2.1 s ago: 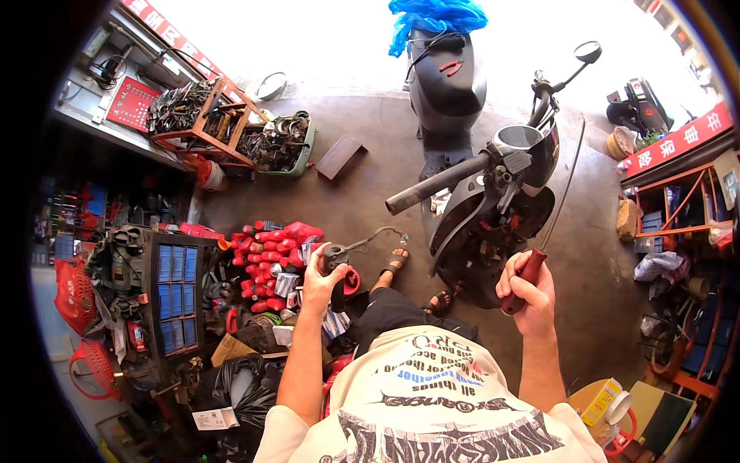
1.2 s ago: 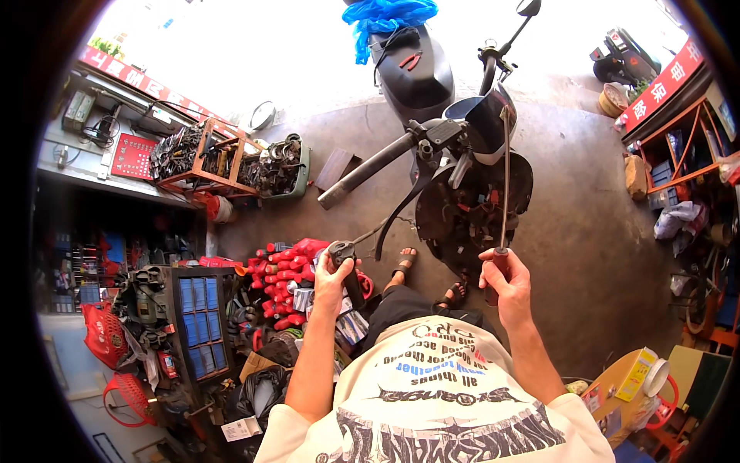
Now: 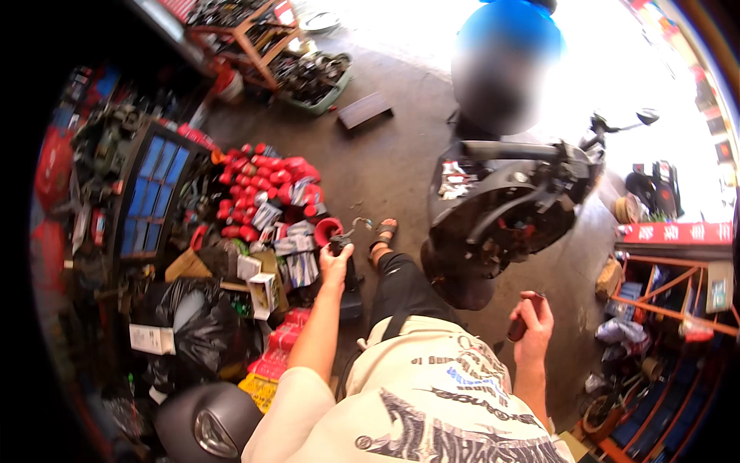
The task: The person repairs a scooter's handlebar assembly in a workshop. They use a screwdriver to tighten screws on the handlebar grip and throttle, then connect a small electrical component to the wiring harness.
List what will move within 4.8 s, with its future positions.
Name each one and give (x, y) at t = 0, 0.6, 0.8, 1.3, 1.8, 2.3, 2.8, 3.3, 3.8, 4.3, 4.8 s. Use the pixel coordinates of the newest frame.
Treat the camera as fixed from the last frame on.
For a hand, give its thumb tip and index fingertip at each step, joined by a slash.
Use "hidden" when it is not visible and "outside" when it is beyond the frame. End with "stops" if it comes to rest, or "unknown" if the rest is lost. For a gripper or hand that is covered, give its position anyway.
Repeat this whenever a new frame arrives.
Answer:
long red-handled screwdriver: (526, 310) (527, 311) (529, 308) (528, 306) (524, 304) (522, 285) (523, 291) (520, 288) (525, 274) (532, 270) (529, 267)
old throttle grip with blue-plug cable: (338, 245) (348, 295) (348, 294) (351, 292) (341, 298) (320, 280) hidden hidden hidden hidden hidden
left hand: (351, 246)/(336, 241) (358, 295)/(344, 300) (356, 295)/(354, 304) (360, 297)/(357, 302) (344, 308)/(342, 311) (335, 290)/(333, 285) (389, 205)/(390, 200) (437, 200)/(438, 193) (447, 206)/(448, 198) (433, 197)/(439, 191) (446, 212)/(447, 204)
right hand: (527, 301)/(525, 296) (524, 303)/(522, 298) (527, 301)/(525, 296) (527, 299)/(525, 294) (517, 300)/(517, 296) (506, 302)/(505, 300) (503, 310)/(507, 306) (510, 318)/(519, 305) (519, 310)/(519, 295) (529, 305)/(530, 290) (523, 300)/(528, 284)

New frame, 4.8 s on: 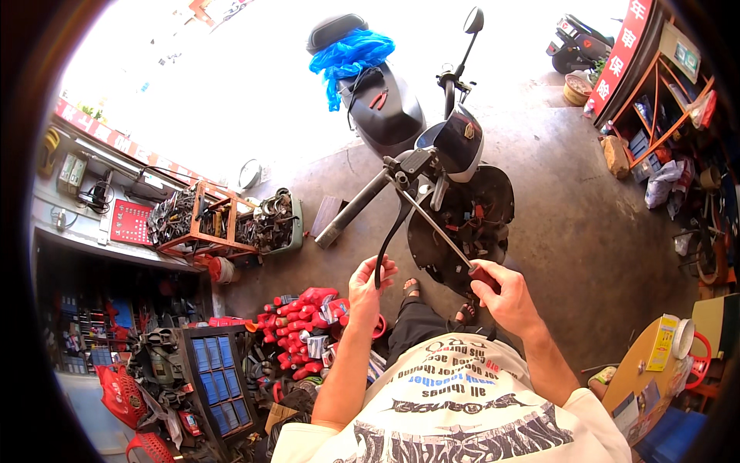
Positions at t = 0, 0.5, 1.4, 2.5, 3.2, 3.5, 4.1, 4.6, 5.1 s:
long red-handled screwdriver: (460, 256) (452, 264) (469, 292) (445, 286) (385, 249) (389, 244) (397, 230) (350, 221) (335, 230)
left hand: (383, 266)/(384, 258) (381, 269)/(382, 262) (386, 278)/(388, 270) (392, 293)/(394, 287) (348, 240)/(355, 239) (353, 206)/(361, 204) (368, 126)/(371, 123) (367, 97)/(361, 86) (369, 100)/(365, 104)
right hand: (477, 283)/(473, 267) (474, 294)/(470, 277) (490, 313)/(487, 303) (465, 305)/(462, 297) (389, 271)/(395, 267) (390, 268)/(396, 264) (390, 253)/(400, 247) (330, 235)/(341, 235) (314, 240)/(325, 244)

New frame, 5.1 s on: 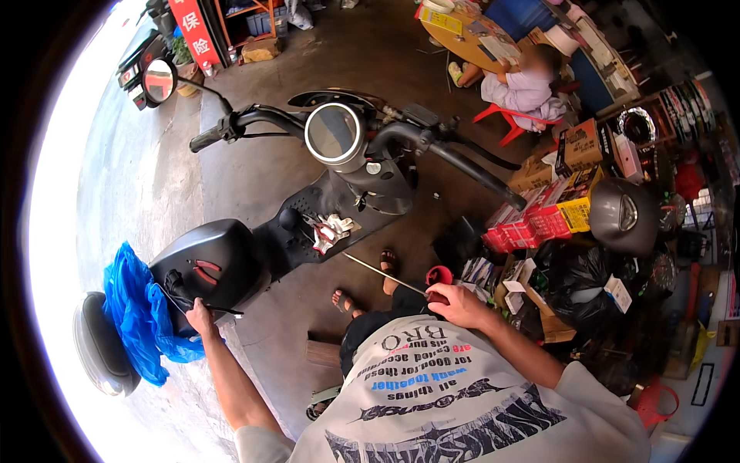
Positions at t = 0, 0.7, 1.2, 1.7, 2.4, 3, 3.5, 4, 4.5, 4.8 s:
long red-handled screwdriver: (410, 287) (424, 248) (363, 248) (370, 245) (353, 273) (450, 269) (491, 248) (549, 221) (544, 181) (528, 129)
new black throttle grip with white-plug cables: (183, 292) (192, 319) (251, 301) (273, 314) (281, 295) (377, 276) (454, 238) (517, 188) (537, 149) (518, 106)
left hand: (198, 298)/(203, 305) (198, 319)/(202, 315) (260, 301)/(266, 297) (302, 318)/(298, 311) (311, 311)/(308, 296) (372, 300)/(376, 295) (451, 264)/(447, 259) (512, 205)/(508, 206) (534, 168)/(529, 169) (518, 125)/(513, 125)
right hand: (432, 306)/(429, 294) (439, 267)/(436, 265) (363, 265)/(358, 273) (356, 263)/(352, 266) (346, 286)/(343, 289) (434, 274)/(430, 275) (484, 243)/(480, 245) (539, 218)/(536, 219) (536, 177)/(533, 179) (524, 130)/(521, 132)

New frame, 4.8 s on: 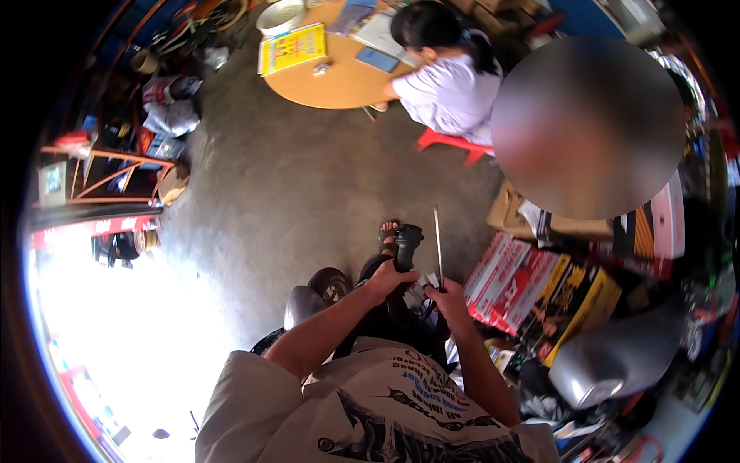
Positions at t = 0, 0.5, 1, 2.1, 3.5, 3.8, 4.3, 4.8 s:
long red-handled screwdriver: (441, 272) (398, 168) (368, 231) (375, 260) (377, 274) stops
new black throttle grip with white-plug cables: (406, 250) (350, 190) (387, 255) (388, 257) (373, 270) stops
left hand: (419, 276)/(414, 273) (367, 199)/(370, 205) (400, 251)/(392, 252) (407, 283)/(407, 282) (386, 290)/(392, 290) stops
right hand: (428, 288)/(426, 289) (394, 190)/(395, 193) (385, 239)/(387, 243) (385, 263)/(386, 257) (383, 274)/(385, 273) stops

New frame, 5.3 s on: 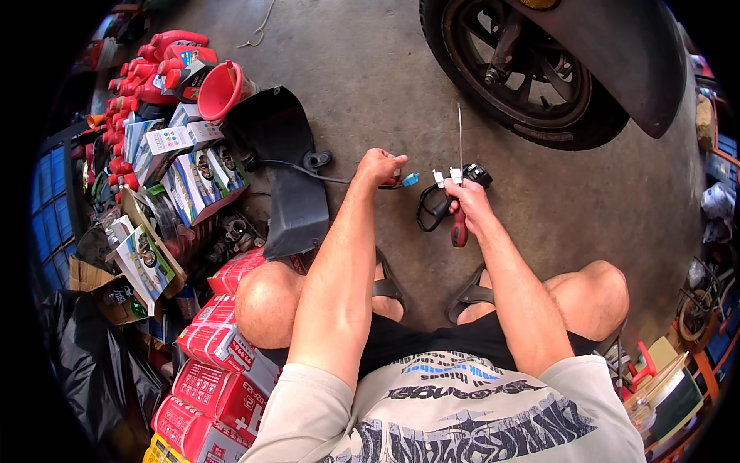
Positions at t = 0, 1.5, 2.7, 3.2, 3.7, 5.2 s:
long red-handled screwdriver: (461, 179) (446, 178) (429, 167) stops
left hand: (406, 158)/(394, 164) (412, 178)/(405, 167) (397, 170)/(393, 157) stops
right hand: (446, 183)/(446, 187) (434, 177)/(429, 171) (419, 159)/(413, 155) stops

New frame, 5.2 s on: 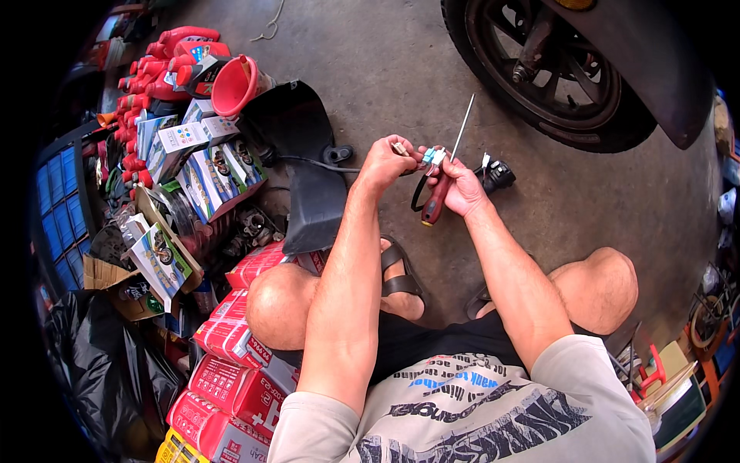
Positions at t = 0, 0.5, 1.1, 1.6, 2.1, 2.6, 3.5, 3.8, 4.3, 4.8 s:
long red-handled screwdriver: (450, 163) (451, 164) (450, 161) (450, 160) (455, 162) (456, 164) (463, 171) (492, 213) (521, 229) (568, 311)
new black throttle grip with white-plug cables: (493, 178) (493, 178) (494, 177) (495, 177) (495, 177) (495, 177) (495, 176) (493, 184) (485, 181) (481, 206)
left hand: (416, 162)/(412, 151) (417, 162)/(413, 151) (429, 155)/(418, 154) (422, 148)/(417, 151) (420, 147)/(415, 151) (418, 150)/(415, 156) (420, 143)/(410, 136) (476, 171)/(468, 161) (484, 196)/(476, 175) (497, 206)/(488, 198)
right hand: (445, 154)/(434, 148) (446, 155)/(435, 148) (443, 153)/(434, 147) (441, 154)/(433, 150) (443, 151)/(441, 155) (445, 152)/(442, 157) (453, 166)/(448, 169) (472, 227)/(473, 223) (505, 237)/(505, 229) (541, 320)/(544, 310)

